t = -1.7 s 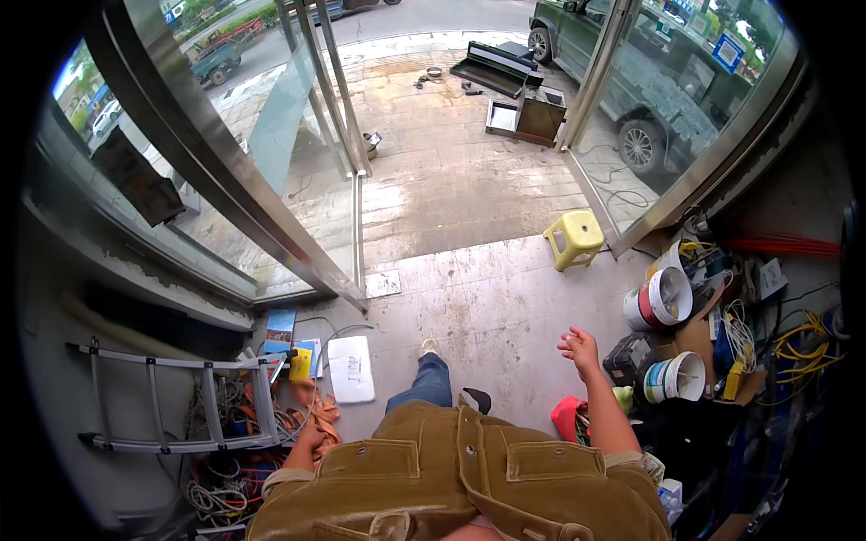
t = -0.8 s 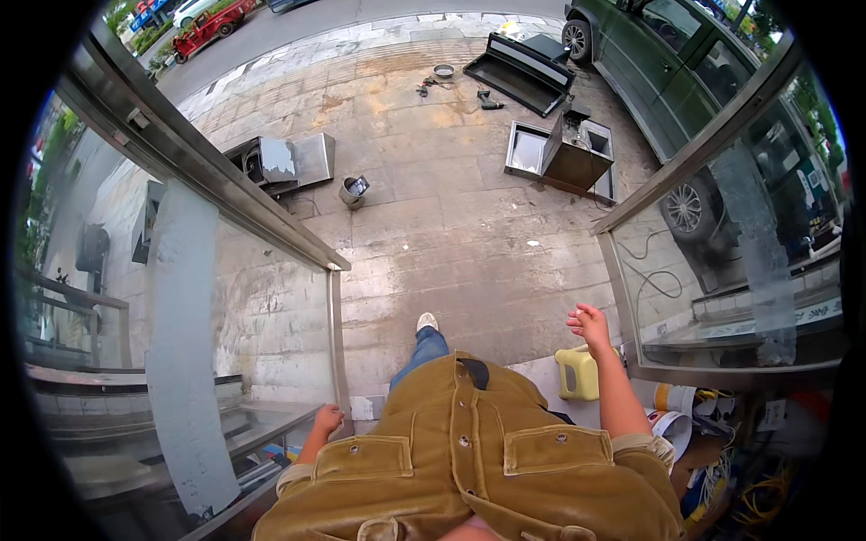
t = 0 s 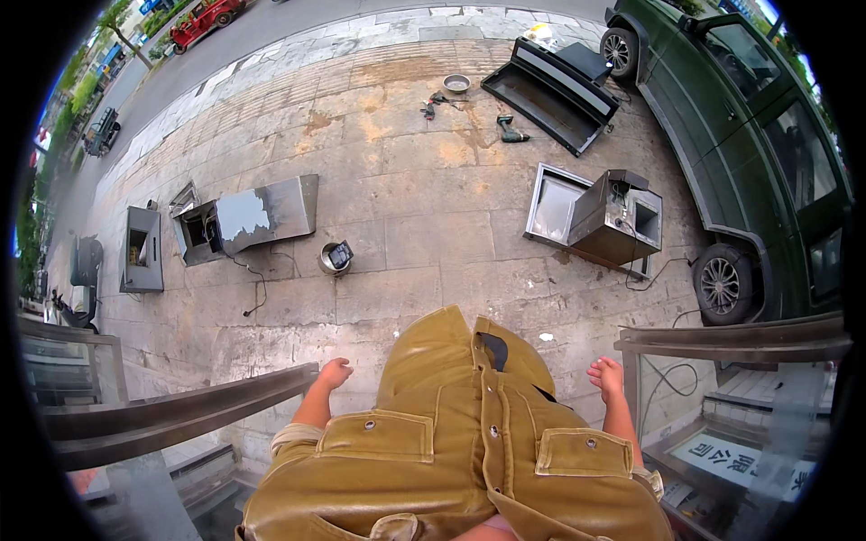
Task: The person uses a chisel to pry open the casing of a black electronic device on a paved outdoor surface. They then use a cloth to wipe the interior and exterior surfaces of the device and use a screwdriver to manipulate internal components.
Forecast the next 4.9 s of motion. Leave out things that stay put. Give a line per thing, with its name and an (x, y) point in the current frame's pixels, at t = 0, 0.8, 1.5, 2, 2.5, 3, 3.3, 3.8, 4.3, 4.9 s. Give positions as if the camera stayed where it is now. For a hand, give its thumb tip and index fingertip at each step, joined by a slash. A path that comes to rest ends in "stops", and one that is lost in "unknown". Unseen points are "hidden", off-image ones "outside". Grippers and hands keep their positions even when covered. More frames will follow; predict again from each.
left hand: (350, 370)/(345, 362) (400, 125)/(395, 124) (413, 36)/(411, 37) (440, 19)/(438, 20) (491, 29)/(494, 30) (514, 52)/(519, 53) (513, 58)/(519, 59) (514, 61)/(519, 60) (512, 56)/(518, 57) (504, 52)/(506, 52)
right hand: (599, 362)/(599, 357) (584, 152)/(584, 155) (543, 76)/(546, 81) (550, 46)/(553, 51) (546, 46)/(548, 50) stops

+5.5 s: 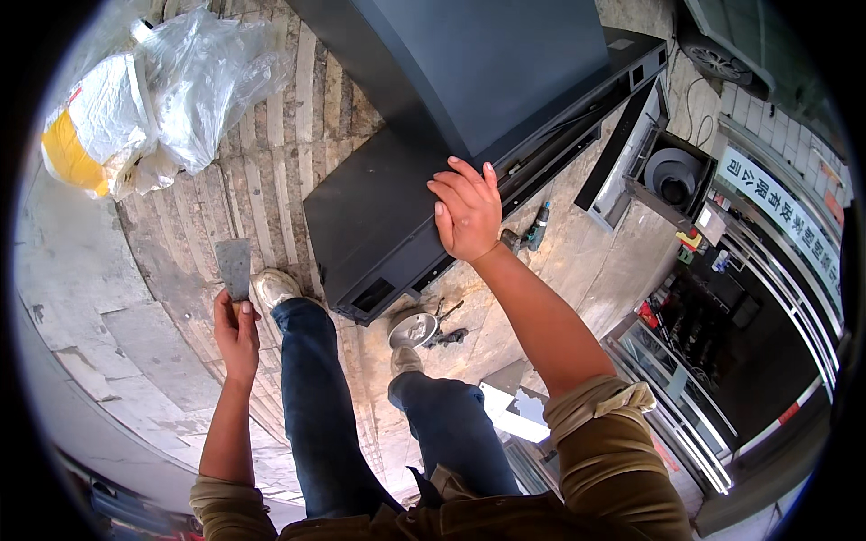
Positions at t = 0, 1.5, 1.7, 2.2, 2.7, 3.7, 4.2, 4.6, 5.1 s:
wooden-handled metal scraper (chisel): (237, 291) (339, 308) (349, 308) (371, 318) (355, 324) (529, 238) (531, 172) (505, 176) (460, 176)
left hand: (246, 302)/(236, 286) (351, 299)/(351, 295) (357, 297)/(359, 290) (367, 300)/(376, 286) (348, 307)/(354, 299) (576, 156)/(599, 127) (575, 125)/(581, 99) (576, 127)/(577, 99) (580, 130)/(575, 97)
right hand: (441, 202)/(434, 186) (444, 191)/(437, 180) (446, 193)/(437, 182) (447, 196)/(437, 183) (436, 201)/(431, 189) (518, 247)/(517, 227) (520, 184)/(540, 164) (493, 196)/(517, 171) (444, 191)/(468, 175)

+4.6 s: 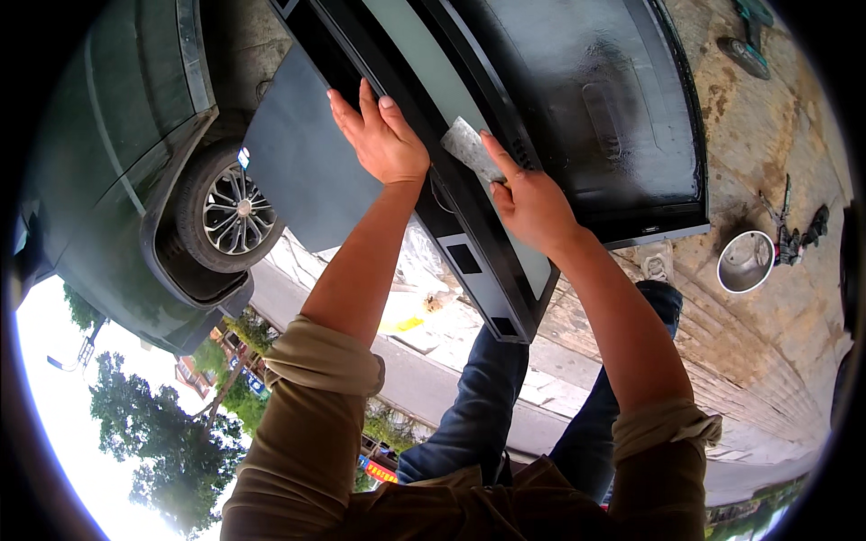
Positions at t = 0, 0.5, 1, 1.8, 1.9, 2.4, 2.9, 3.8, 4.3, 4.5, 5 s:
wooden-handled metal scraper (chisel): (482, 162) (530, 148) (531, 159) (576, 297) (578, 309) (563, 345) (556, 338) (556, 304) (551, 315) (550, 314) (547, 307)
left hand: (386, 99)/(364, 81) (383, 97)/(364, 82) (381, 100)/(363, 84) (380, 98)/(361, 80) (384, 95)/(361, 75) (389, 146)/(361, 117) (508, 274)/(498, 252) (499, 269)/(485, 246) stops
right hand: (499, 189)/(488, 133) (539, 174)/(540, 131) (547, 183)/(541, 142) (587, 318)/(581, 284) (580, 322)/(585, 305) (560, 341)/(560, 328) (550, 340)/(557, 314) (554, 315)/(556, 288) (548, 326)/(552, 298) (546, 324)/(549, 299) (542, 316)/(546, 290)

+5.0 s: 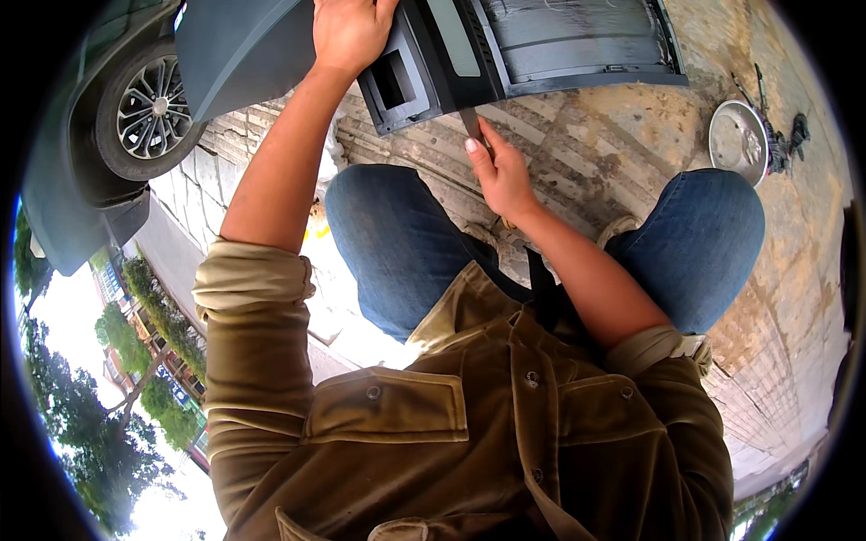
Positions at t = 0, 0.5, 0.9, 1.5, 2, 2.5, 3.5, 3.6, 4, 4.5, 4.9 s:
wooden-handled metal scraper (chisel): (476, 138) (474, 135) (474, 141) (482, 135) (497, 129) (508, 128) (529, 177) (526, 180) (519, 181) (533, 179) (542, 203)
right hand: (468, 141)/(474, 120) (467, 143)/(470, 161) (465, 147)/(474, 162) (476, 144)/(480, 147) (490, 139)/(490, 143) (501, 136)/(500, 151) (514, 127)/(518, 160) (514, 126)/(520, 160) (511, 120)/(510, 156) (524, 128)/(526, 153) (531, 147)/(536, 174)

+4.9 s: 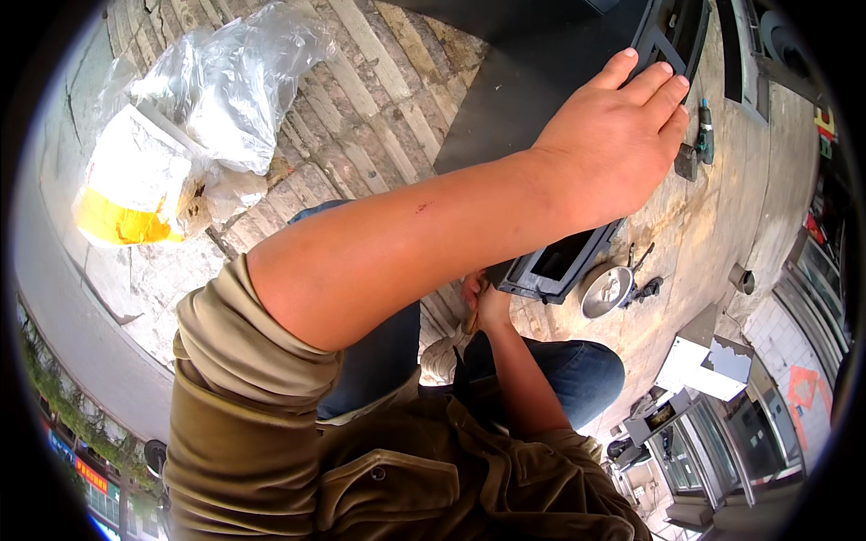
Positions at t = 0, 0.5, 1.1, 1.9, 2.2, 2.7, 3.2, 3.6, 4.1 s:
wooden-handled metal scraper (chisel): (475, 311) (474, 289) (473, 261) (488, 322) (592, 413) (651, 454) (701, 434) (827, 277) hidden
left hand: (655, 151)/(677, 111) (653, 142)/(670, 101) (647, 133)/(672, 91) (620, 130)/(650, 96) (591, 115)/(627, 79) (580, 134)/(591, 92) (658, 204)/(630, 152) (775, 328)/(758, 300) (814, 223)/(800, 202)
right hand: (491, 259)/(475, 278) (487, 242)/(468, 248) (483, 239)/(454, 260) (497, 307)/(458, 348) (608, 404)/(574, 409) (649, 448)/(648, 450) (703, 423)/(699, 427) (828, 273)/(826, 277) unknown

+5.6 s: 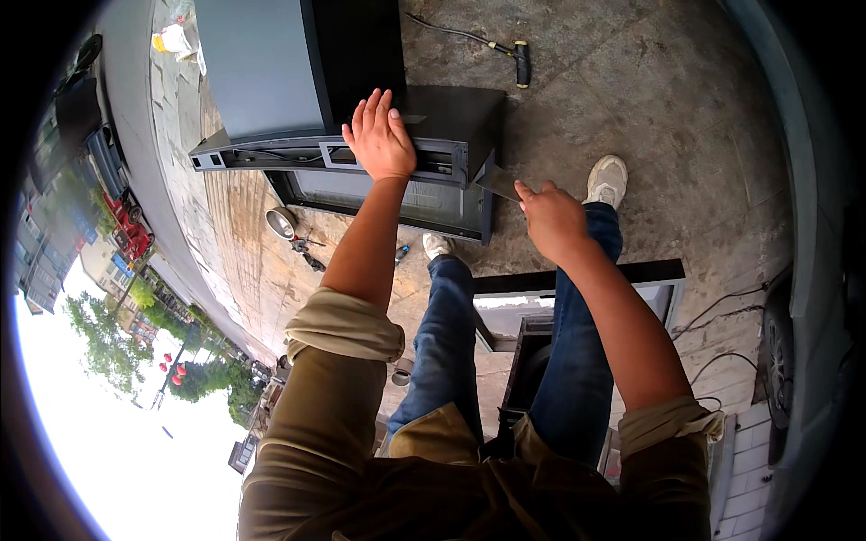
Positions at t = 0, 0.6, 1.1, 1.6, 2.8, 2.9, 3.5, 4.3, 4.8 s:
wooden-handled metal scraper (chisel): (507, 187) (502, 182) (497, 180) (500, 218) (517, 193) (515, 192) (502, 179) (515, 210) (540, 226)
left hand: (394, 111)/(389, 92) (398, 113)/(395, 95) (398, 112)/(397, 94) (402, 116)/(402, 99) (407, 114)/(405, 100) (406, 115)/(405, 101) (405, 114)/(405, 101) (401, 113)/(402, 101) (378, 128)/(372, 112)
right hand: (527, 205)/(521, 187) (524, 196)/(525, 193) (512, 195)/(513, 193) (486, 212)/(499, 202) (501, 177)/(502, 179) (499, 181)/(502, 185) (497, 175)/(494, 173) (512, 218)/(519, 203) (541, 267)/(545, 238)

